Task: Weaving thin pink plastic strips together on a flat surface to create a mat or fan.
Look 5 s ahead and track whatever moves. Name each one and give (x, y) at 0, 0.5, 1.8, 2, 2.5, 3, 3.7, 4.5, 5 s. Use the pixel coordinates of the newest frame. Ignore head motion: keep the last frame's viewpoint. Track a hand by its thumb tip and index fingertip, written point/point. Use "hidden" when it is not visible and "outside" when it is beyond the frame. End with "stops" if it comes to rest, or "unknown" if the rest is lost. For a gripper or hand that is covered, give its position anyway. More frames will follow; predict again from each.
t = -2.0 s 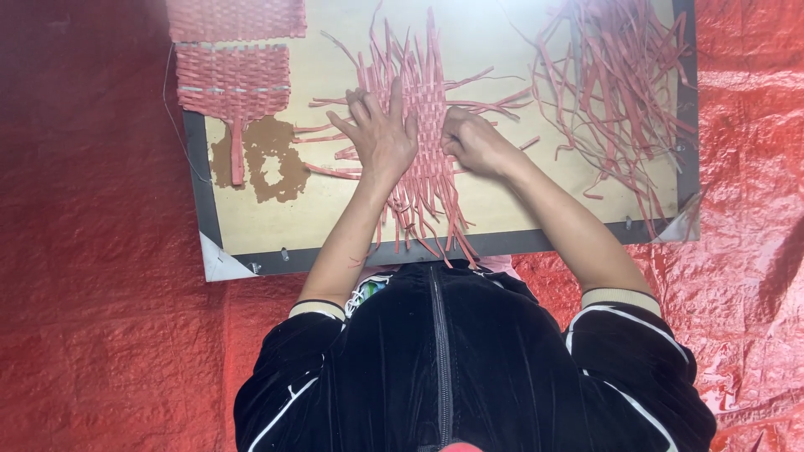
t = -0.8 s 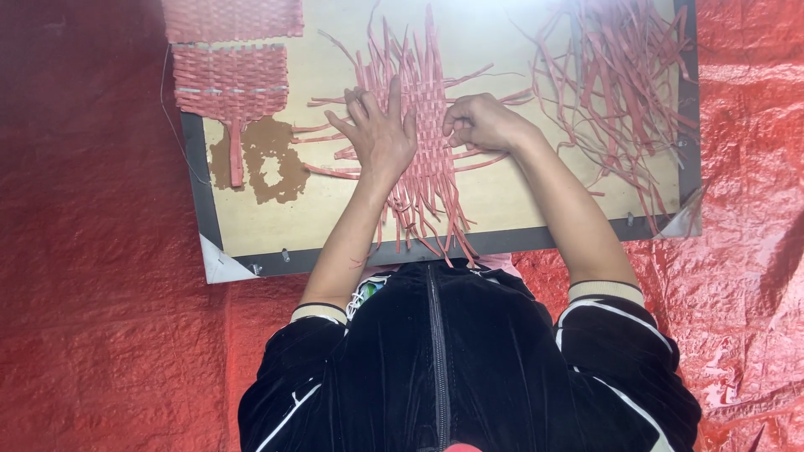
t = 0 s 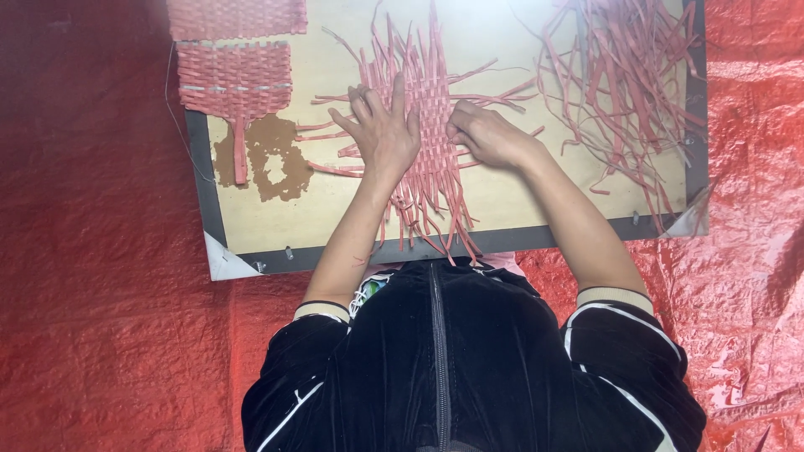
partly woven pink mat with loose strip ends: (423, 129) (422, 129) (412, 131) (410, 129) (406, 133) stops
left hand: (415, 107)/(398, 75) (414, 108)/(398, 75) (423, 151)/(430, 141) (411, 159)/(429, 141) (405, 157)/(429, 144) stops
right hand: (458, 136)/(458, 137) (448, 142)/(440, 139) (447, 143)/(447, 143) (446, 144)/(447, 143) (449, 151)/(446, 150) (452, 151)/(445, 150) (455, 142)/(451, 144) (457, 144)/(454, 145) (448, 145)/(447, 144)

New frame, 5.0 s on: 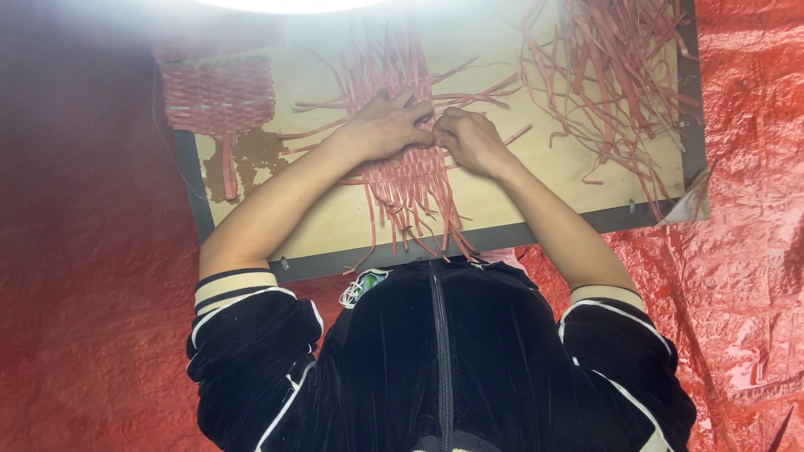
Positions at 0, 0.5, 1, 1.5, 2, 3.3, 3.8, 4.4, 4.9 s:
left hand: (397, 160)/(420, 145) (409, 144)/(421, 147) (408, 144)/(424, 149) (412, 140)/(419, 146) (412, 143)/(425, 148) (405, 152)/(418, 143) (400, 155)/(421, 143) (401, 168)/(410, 140) (423, 169)/(412, 139)
right hand: (441, 140)/(440, 139) (434, 146)/(435, 141) (443, 153)/(431, 152) (440, 144)/(431, 152) (445, 141)/(439, 138) (440, 142)/(432, 142) (437, 143)/(425, 146) (437, 141)/(428, 140) (435, 139)/(434, 141)

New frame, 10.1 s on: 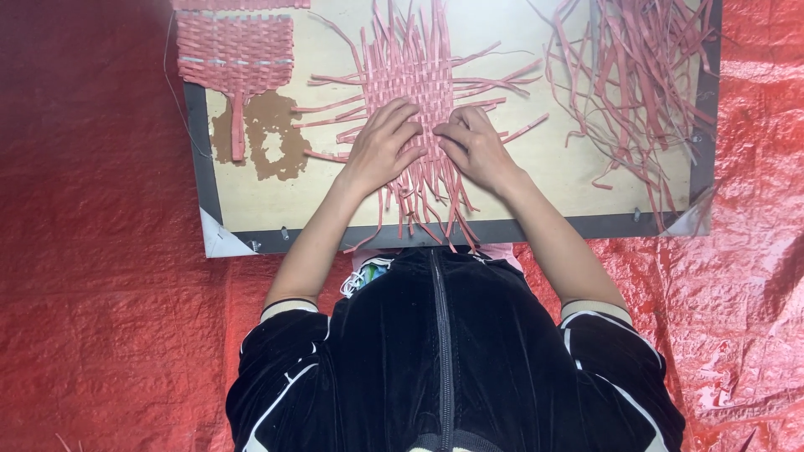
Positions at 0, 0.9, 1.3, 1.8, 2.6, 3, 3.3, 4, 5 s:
left hand: (429, 149)/(419, 132) (412, 142)/(426, 131) (415, 140)/(426, 134) (413, 141)/(429, 132) (421, 154)/(414, 120) (437, 159)/(418, 130) stops
right hand: (441, 141)/(438, 134) (442, 147)/(439, 131) (439, 147)/(445, 128) (440, 146)/(441, 121) (434, 140)/(438, 125) (430, 138)/(433, 132) (431, 138)/(433, 131) (432, 133)/(432, 132) (452, 127)/(452, 125)

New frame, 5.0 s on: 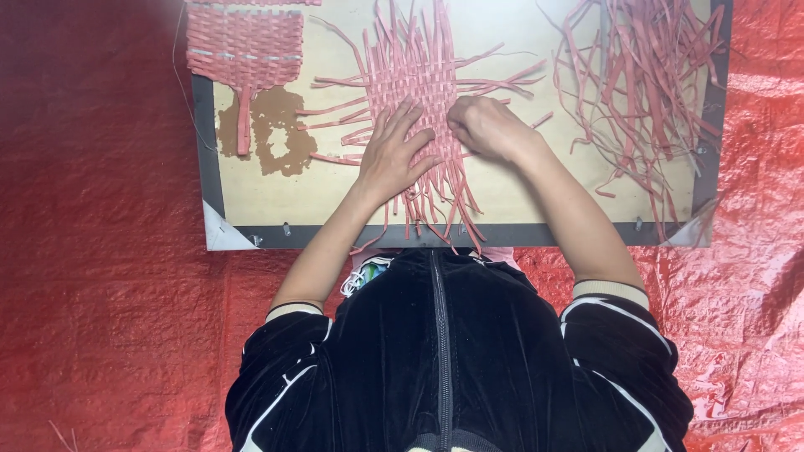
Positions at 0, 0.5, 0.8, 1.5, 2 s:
right hand: (460, 130)/(459, 127) (461, 132)/(460, 131) (467, 138)/(459, 137) (470, 144)/(456, 139) (466, 151)/(453, 133)

